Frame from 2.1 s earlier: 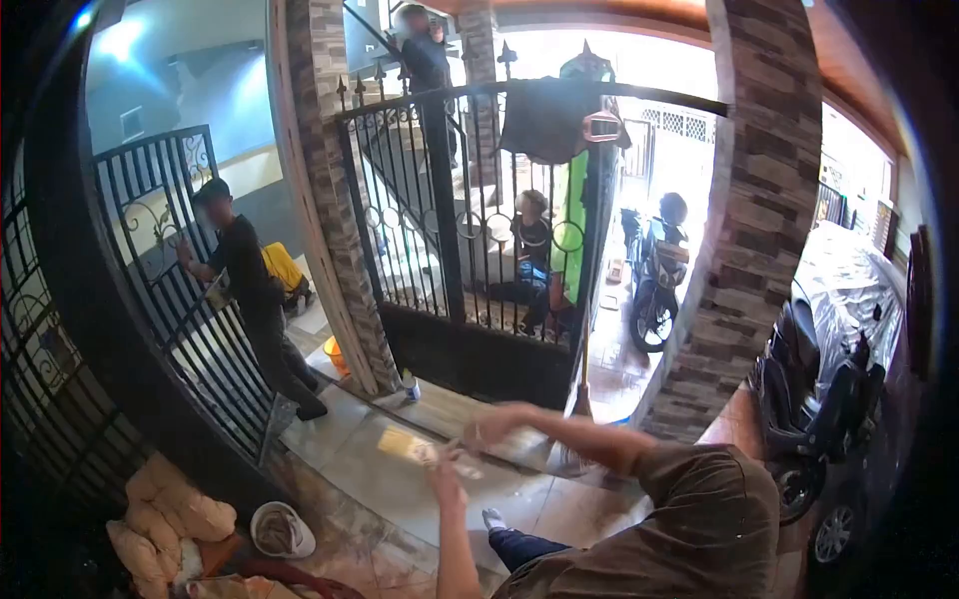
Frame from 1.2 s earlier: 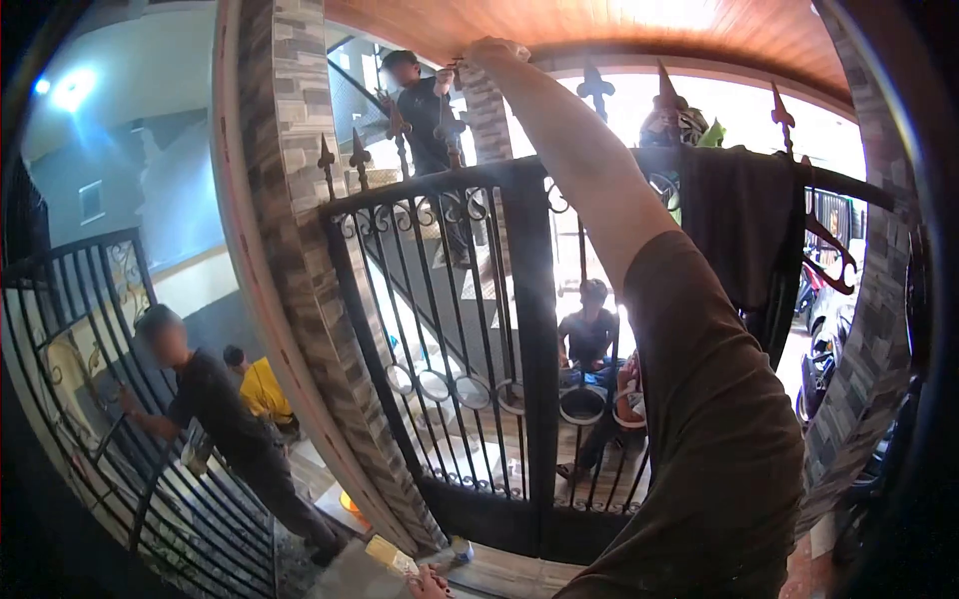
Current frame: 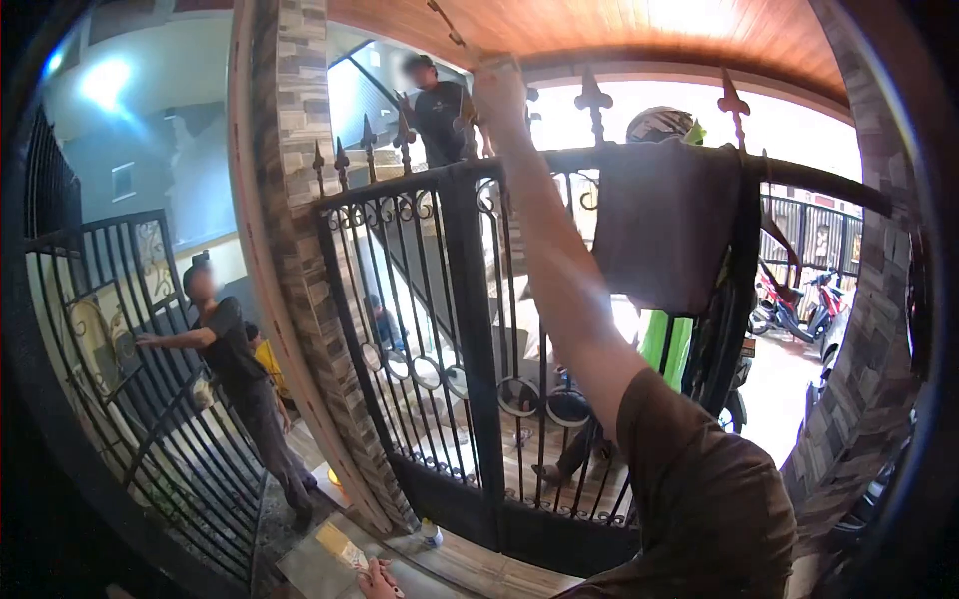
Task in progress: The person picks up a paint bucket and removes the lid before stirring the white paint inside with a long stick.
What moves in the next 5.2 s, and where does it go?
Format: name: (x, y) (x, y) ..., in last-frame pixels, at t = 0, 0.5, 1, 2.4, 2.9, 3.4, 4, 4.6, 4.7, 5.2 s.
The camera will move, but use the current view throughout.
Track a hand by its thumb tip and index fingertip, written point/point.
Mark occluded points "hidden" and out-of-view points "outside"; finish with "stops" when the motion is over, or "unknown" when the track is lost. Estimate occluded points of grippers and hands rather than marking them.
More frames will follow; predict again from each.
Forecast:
paintbrush: (354, 557) outside hidden hidden hidden hidden hidden hidden hidden hidden
long thin stick: (454, 33) (321, 327) hidden hidden hidden hidden hidden hidden hidden hidden
left hand: (368, 561)/(381, 563) outside unknown
right hand: (481, 69)/(482, 82) (510, 529)/(521, 563) unknown

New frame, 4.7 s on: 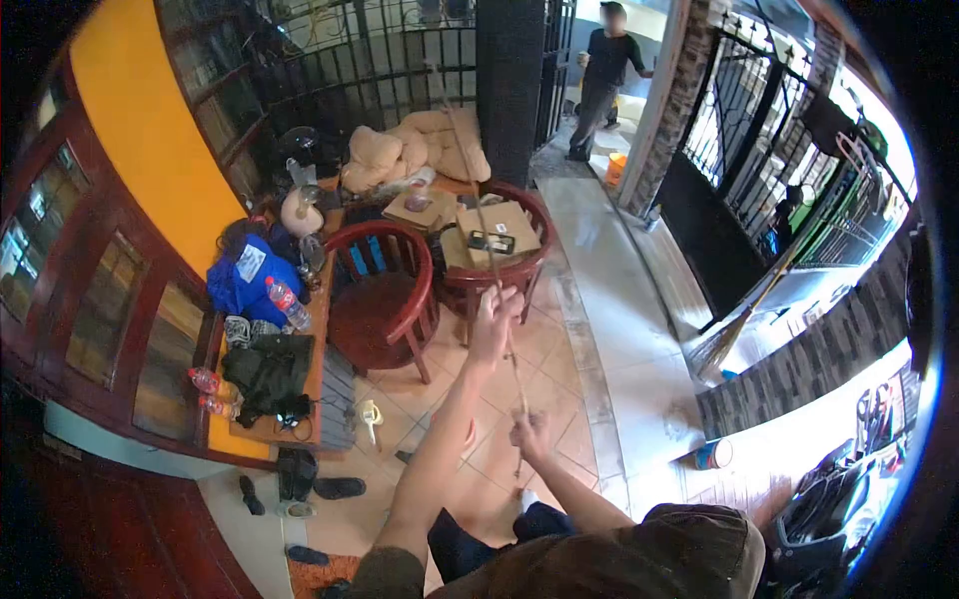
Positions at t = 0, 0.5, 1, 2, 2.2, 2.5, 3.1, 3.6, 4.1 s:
long thin stick: (493, 262) (563, 287) (662, 361) (668, 420) (638, 419) (608, 381) (553, 348) (538, 353) (536, 316)
left hand: (511, 300)/(499, 286) (569, 332)/(567, 358) (586, 452)/(570, 429) (464, 472)/(485, 476) (482, 489)/(485, 494) (437, 499)/(434, 502) (349, 477)/(365, 481) (305, 431)/(320, 433) (493, 190)/(492, 221)
right hand: (518, 416)/(519, 424) (618, 379)/(615, 357) (662, 346)/(653, 354) (746, 366)/(733, 387) (690, 381)/(681, 389) (621, 372)/(615, 383) (586, 339)/(559, 361) (595, 315)/(575, 327) (584, 355)/(586, 357)

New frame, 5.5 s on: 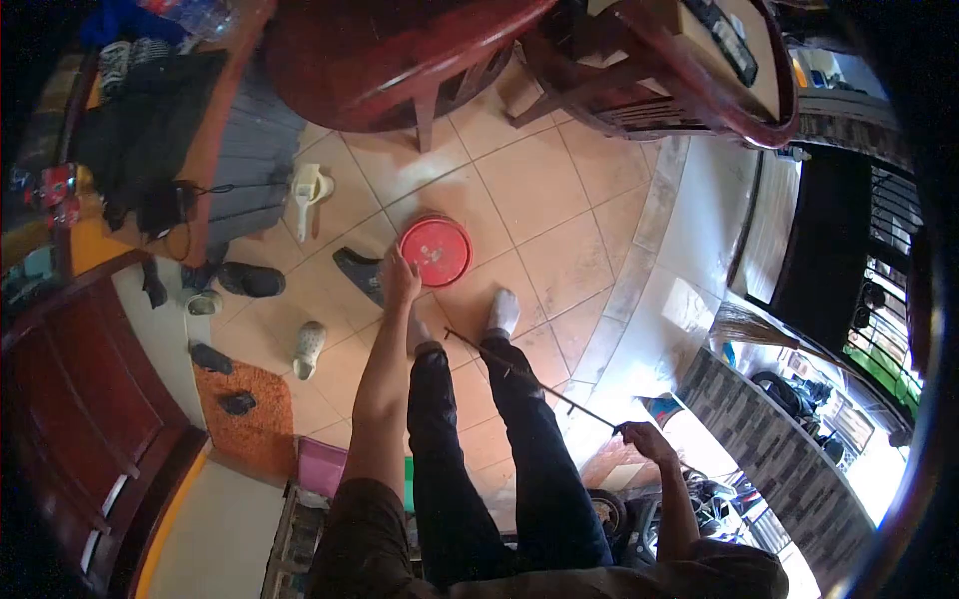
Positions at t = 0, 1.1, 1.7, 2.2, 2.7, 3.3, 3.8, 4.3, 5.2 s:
long thin stick: (607, 424) (619, 410) (630, 408) (627, 380) (540, 361) (563, 349) (574, 351) (593, 346) (475, 401)
red bucket lid: (435, 252) (432, 266) (510, 243) (492, 242) stops
left hand: (411, 260)/(399, 249) (437, 297)/(430, 292) (510, 281)/(513, 270) (496, 287)/(496, 277) (429, 310)/(420, 309) (468, 313)/(480, 319) (405, 344)/(414, 344) (418, 337)/(432, 337) (459, 410)/(475, 419)
right hand: (626, 431)/(617, 434) (629, 424)/(624, 428) (638, 427)/(633, 431) (631, 403)/(627, 408) (522, 356)/(530, 356) (510, 318)/(521, 315) (467, 292)/(473, 286) (486, 284)/(494, 280) (447, 312)/(443, 317)

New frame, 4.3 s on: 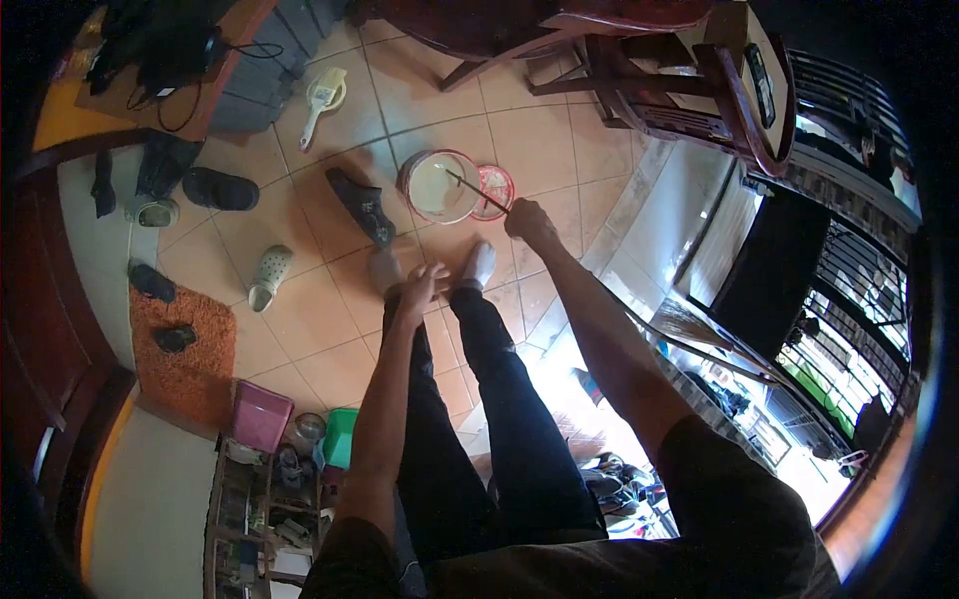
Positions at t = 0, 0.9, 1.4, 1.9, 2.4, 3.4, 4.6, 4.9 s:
long thin stick: (607, 294) (495, 333) (522, 347) (528, 350) (526, 336) (516, 331) (500, 339) (505, 348)
left hand: (433, 263)/(442, 268) (495, 336)/(508, 347) (530, 359)/(547, 366) (535, 356)/(551, 363) (538, 347)/(550, 356) (533, 337)/(547, 342) (537, 354)/(545, 359) (542, 356)/(541, 357)
right hand: (515, 221)/(520, 220) (464, 243)/(460, 247) (478, 254)/(475, 259) (472, 259)/(476, 259) (477, 246)/(484, 248) (463, 250)/(468, 249) (470, 257)/(475, 259) (472, 258)/(477, 259)

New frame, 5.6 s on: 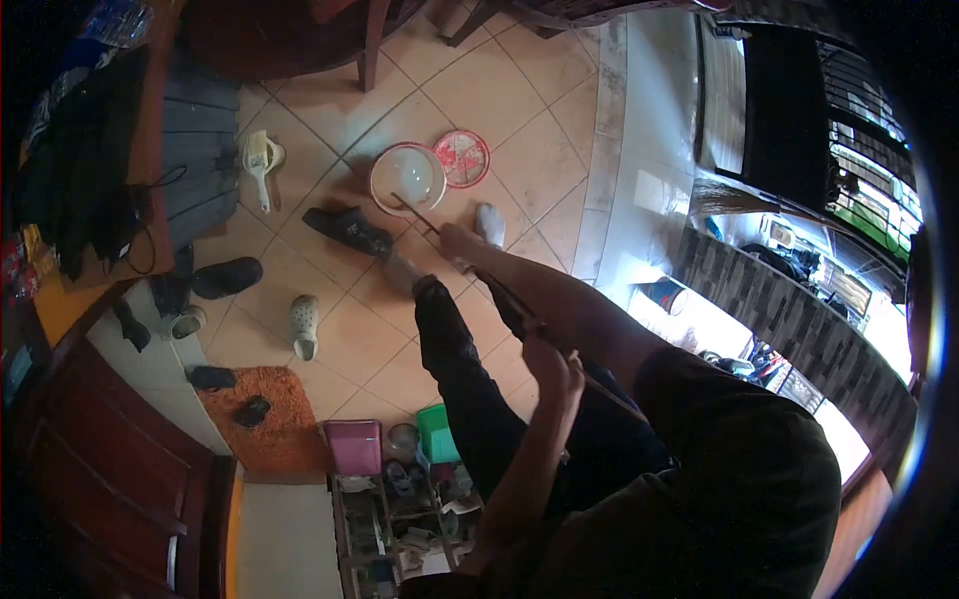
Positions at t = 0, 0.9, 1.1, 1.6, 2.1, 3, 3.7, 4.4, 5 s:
long thin stick: (521, 311) (557, 313) (534, 284) (531, 294) (545, 305) (543, 310) (542, 266) (564, 288) (525, 272)
left hand: (529, 316)/(546, 316) (554, 314)/(565, 307) (544, 293)/(554, 288) (537, 302)/(548, 292) (540, 307)/(557, 312) (552, 310)/(561, 308) (547, 269)/(560, 268) (560, 289)/(581, 289) (527, 278)/(537, 281)
right hand: (439, 244)/(449, 243) (457, 222)/(461, 220) (448, 214)/(452, 212) (439, 234)/(447, 234) (453, 247)/(457, 243) (454, 245)/(459, 241) (458, 216)/(463, 211) (475, 234)/(479, 232) (444, 210)/(445, 203)

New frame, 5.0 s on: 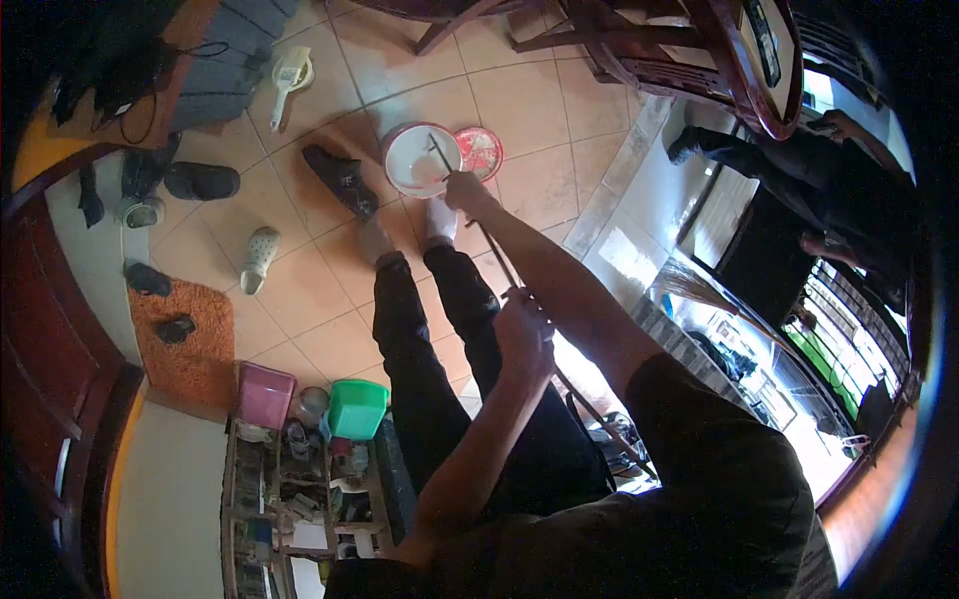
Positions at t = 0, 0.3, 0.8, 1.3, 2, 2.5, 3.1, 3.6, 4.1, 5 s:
long thin stick: (514, 288) (543, 315) (517, 305) (506, 289) (529, 322) (513, 299) (490, 301) (497, 314) (511, 323) (515, 303)
left hand: (524, 296)/(534, 302) (550, 321)/(559, 329) (520, 315)/(525, 335) (516, 300)/(516, 317) (531, 313)/(535, 329) (520, 302)/(525, 317) (498, 296)/(505, 304) (507, 307)/(511, 320) (520, 311)/(519, 328) (512, 304)/(519, 316)
right hand: (452, 199)/(455, 193) (473, 226)/(479, 224) (459, 215)/(466, 213) (444, 200)/(447, 197) (452, 215)/(459, 214) (440, 205)/(448, 205) (421, 208)/(425, 202) (423, 213)/(425, 214) (443, 226)/(445, 222) (449, 218)/(452, 213)

